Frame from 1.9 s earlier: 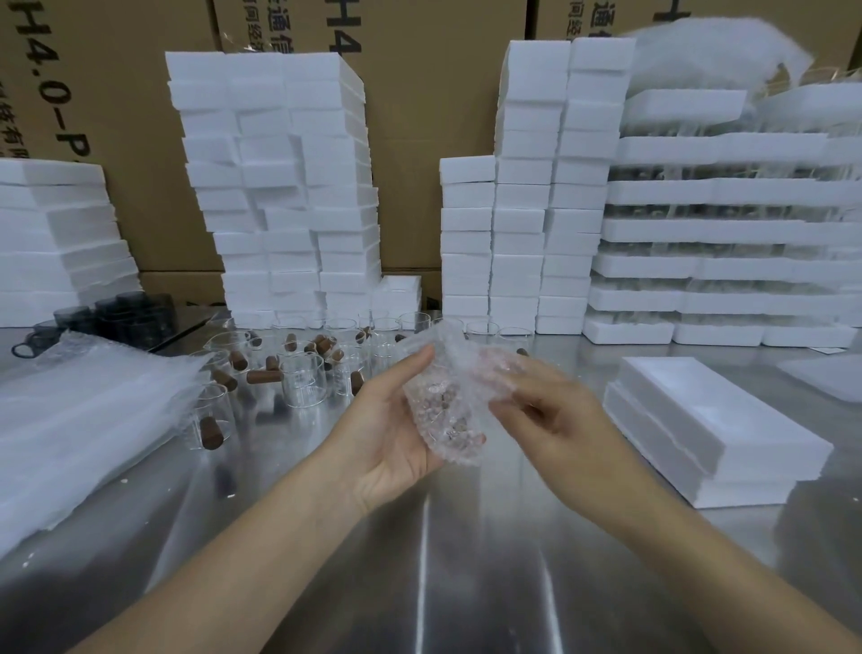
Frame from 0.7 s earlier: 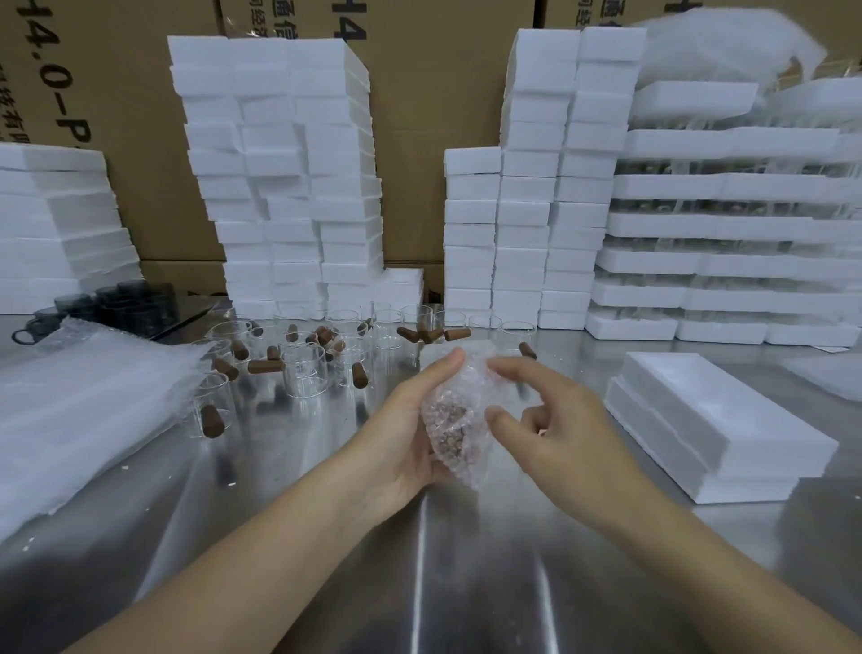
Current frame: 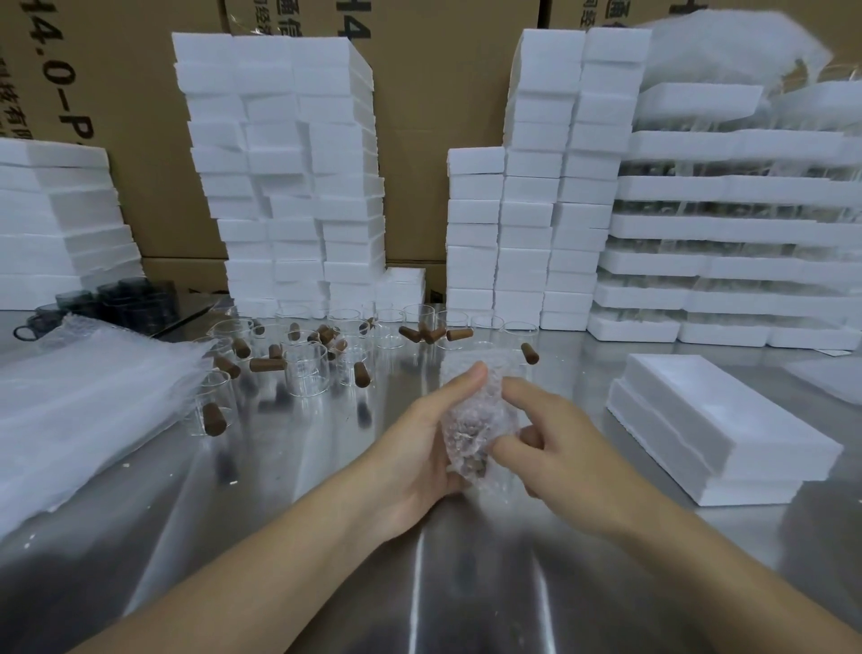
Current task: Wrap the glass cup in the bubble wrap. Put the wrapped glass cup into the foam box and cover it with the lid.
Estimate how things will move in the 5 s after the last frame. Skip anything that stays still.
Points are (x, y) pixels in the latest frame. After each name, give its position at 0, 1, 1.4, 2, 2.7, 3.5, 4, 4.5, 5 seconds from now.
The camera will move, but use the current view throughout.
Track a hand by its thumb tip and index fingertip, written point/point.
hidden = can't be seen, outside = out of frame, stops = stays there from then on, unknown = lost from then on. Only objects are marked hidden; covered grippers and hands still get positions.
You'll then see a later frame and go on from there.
bubble-wrapped glass cup: (477, 421) (416, 341) (457, 375) (474, 416) (481, 424) (481, 424) (481, 424) hidden hidden
white foam box base: (725, 411) (497, 432) (467, 465) (485, 461) (494, 458) (494, 458) (494, 458) (494, 458) (491, 468)
white foam box lid: (703, 465) (703, 465) (703, 465) (703, 465) (703, 465) (520, 299) (505, 373) (497, 406) (494, 410)
left hand: (486, 368)/(511, 388) (410, 318)/(429, 333) (491, 403)/(451, 354) (497, 446)/(466, 383) (435, 357)/(456, 356) (483, 375)/(412, 269) (465, 413)/(435, 323) (455, 452)/(432, 366) (433, 460)/(430, 377)
right hand: (496, 439)/(483, 421) (493, 452)/(486, 441) (501, 474)/(511, 434) (516, 470)/(535, 453) (593, 382)/(603, 374) (568, 349)/(548, 312) (582, 324)/(545, 338) (546, 377)/(538, 382) (542, 388)/(530, 375)

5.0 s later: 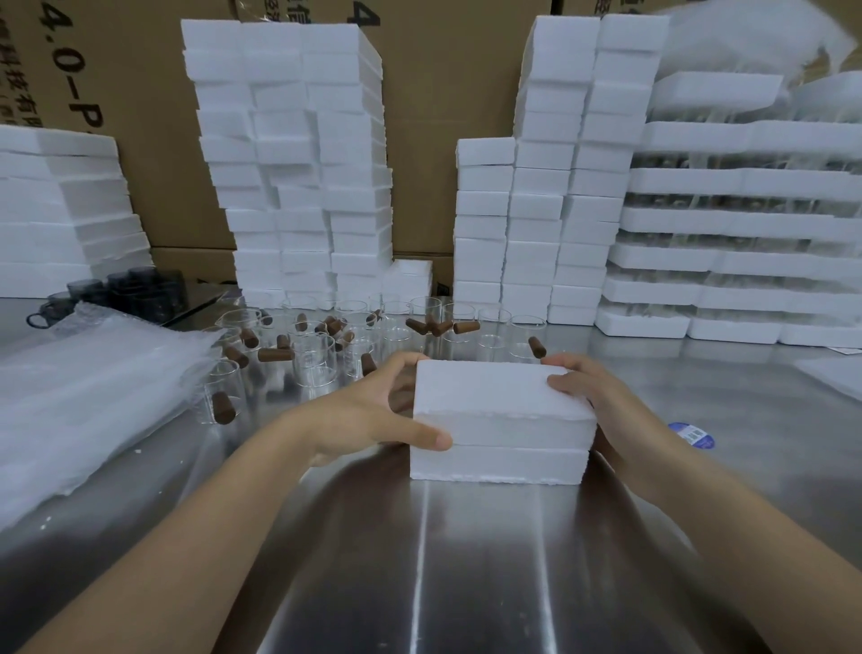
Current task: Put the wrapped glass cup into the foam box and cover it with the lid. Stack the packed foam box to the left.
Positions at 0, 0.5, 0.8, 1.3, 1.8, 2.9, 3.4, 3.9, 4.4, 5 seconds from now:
white foam box base: (498, 460) (500, 456) (502, 451) (490, 420) (474, 394) hidden hidden (485, 139) (487, 134) (490, 126)
white foam box lid: (502, 402) (503, 402) (506, 399) (497, 375) (489, 365) hidden hidden (489, 108) (490, 103) (493, 96)
left hand: (440, 451)/(437, 369) (449, 378)/(455, 380) (461, 366)/(463, 386) (441, 344)/(425, 323) (435, 323)/(439, 345) unknown
right hand: (550, 382)/(538, 368) (545, 379)/(538, 369) (551, 377)/(543, 365) (551, 369)/(526, 377) (556, 349)/(528, 372) unknown

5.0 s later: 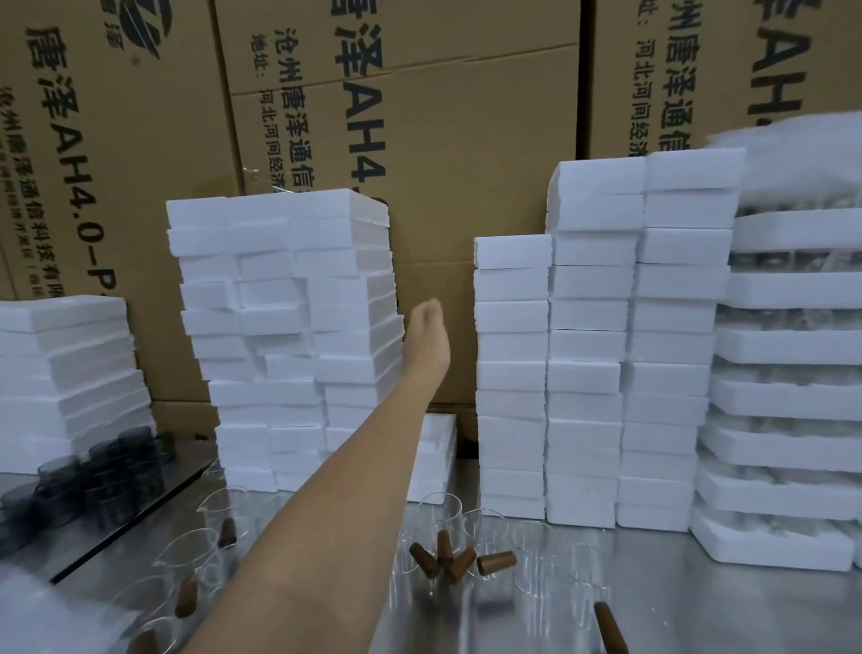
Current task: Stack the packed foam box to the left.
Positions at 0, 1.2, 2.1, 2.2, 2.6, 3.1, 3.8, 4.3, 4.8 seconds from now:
white foam box half: (432, 445) (432, 445) (436, 591) (437, 635) outside outside outside outside hidden
white foam box half: (431, 485) hidden hidden hidden outside outside outside outside outside

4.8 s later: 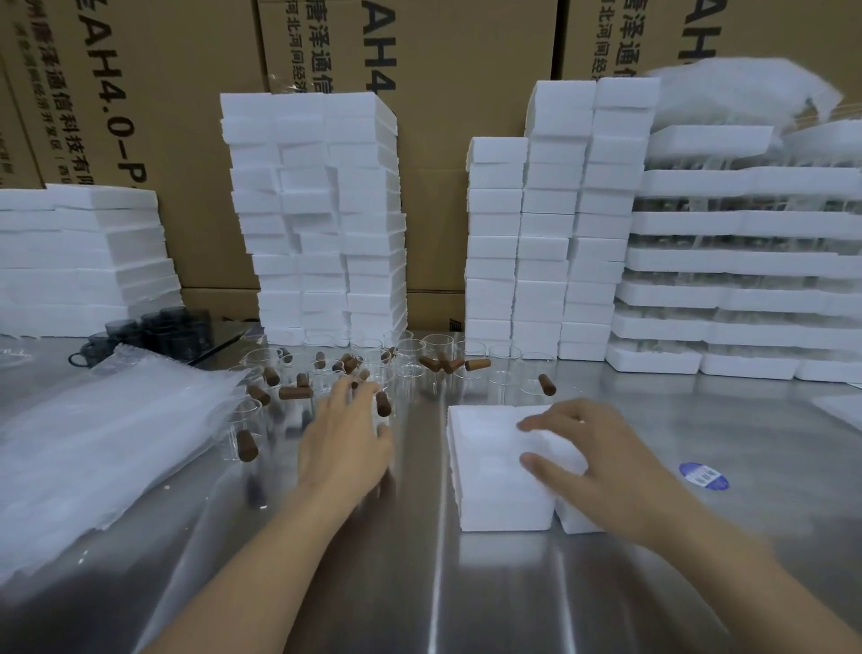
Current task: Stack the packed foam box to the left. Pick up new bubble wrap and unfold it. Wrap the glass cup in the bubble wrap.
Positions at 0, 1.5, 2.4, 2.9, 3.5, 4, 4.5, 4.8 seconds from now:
white foam box half: (582, 479) (633, 450) (676, 472) stops
white foam box half: (498, 468) (539, 466) (563, 481) stops
glass cup with wooden handle: (329, 395) (328, 404) (448, 430) (471, 424) (506, 378) (507, 375) (489, 363) (504, 332)
left hand: (380, 420)/(373, 379) (375, 422)/(345, 374) (478, 463)/(449, 406) (513, 432)/(460, 386) (507, 419)/(480, 339) (511, 409)/(479, 325) (494, 396)/(464, 321) (492, 400)/(458, 311)
right hand: (530, 456)/(521, 431) (547, 440)/(564, 450) (526, 446)/(527, 447) (467, 493)/(489, 494) (504, 421)/(483, 438) (507, 422)/(502, 449) (483, 444)/(503, 428) (559, 380)/(539, 380)

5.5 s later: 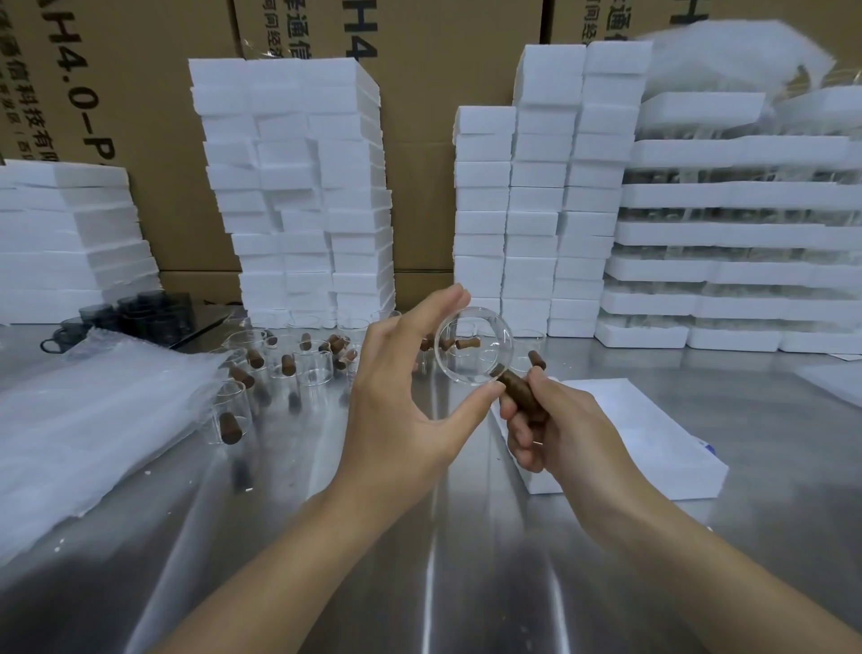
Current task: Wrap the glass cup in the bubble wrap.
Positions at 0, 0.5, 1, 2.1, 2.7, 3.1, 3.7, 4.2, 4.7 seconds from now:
glass cup with wooden handle: (474, 345) (482, 354) (489, 363) (495, 366) (500, 373) (492, 364) (491, 374) (475, 347) (567, 308)
left hand: (492, 386)/(455, 289) (499, 388)/(467, 309) (508, 398)/(480, 331) (502, 400)/(475, 330) (499, 410)/(478, 330) (500, 406)/(475, 338) (497, 404)/(472, 333) (474, 361)/(464, 339) (221, 291)/(232, 274)
right hand: (530, 367)/(501, 417) (558, 341)/(526, 392) (520, 368)/(508, 344) (509, 404)/(521, 336) (504, 413)/(513, 347) (498, 404)/(505, 346) (512, 412)/(513, 345) (528, 368)/(499, 394) (587, 343)/(565, 357)

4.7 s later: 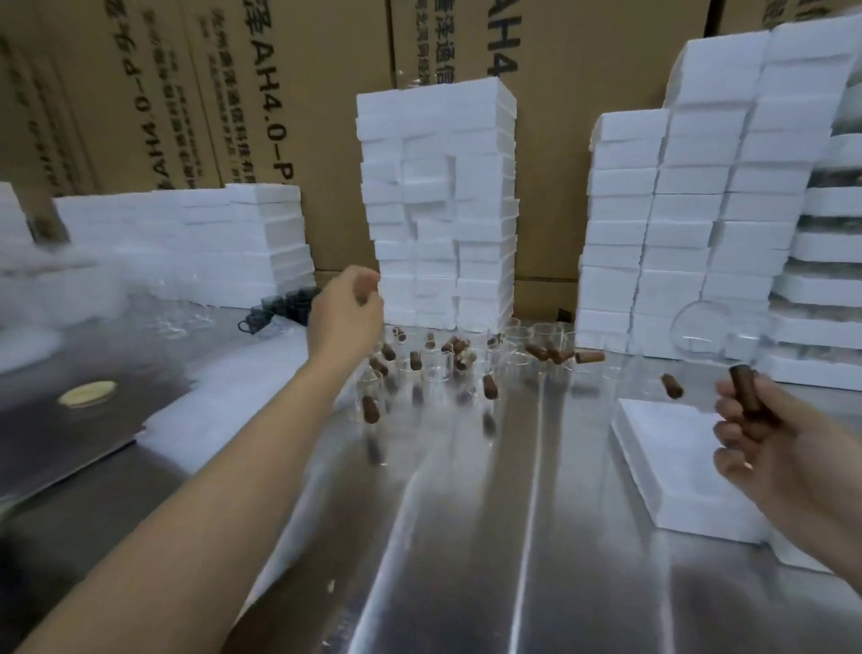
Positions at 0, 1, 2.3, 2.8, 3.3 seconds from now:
glass cup with wooden handle: (718, 333) (720, 335) (656, 346) (607, 388) (583, 433)
bubble wrap sheet: (229, 402) (539, 313) (570, 472) (579, 468) (581, 468)
left hand: (372, 293)/(381, 278) (530, 341)/(530, 350) (548, 407)/(556, 426) (562, 390)/(565, 389) (600, 412)/(595, 411)
right hand: (741, 374)/(711, 387) (741, 375)/(712, 389) (704, 380)/(674, 398) (651, 423)/(633, 446) (622, 442)/(608, 464)

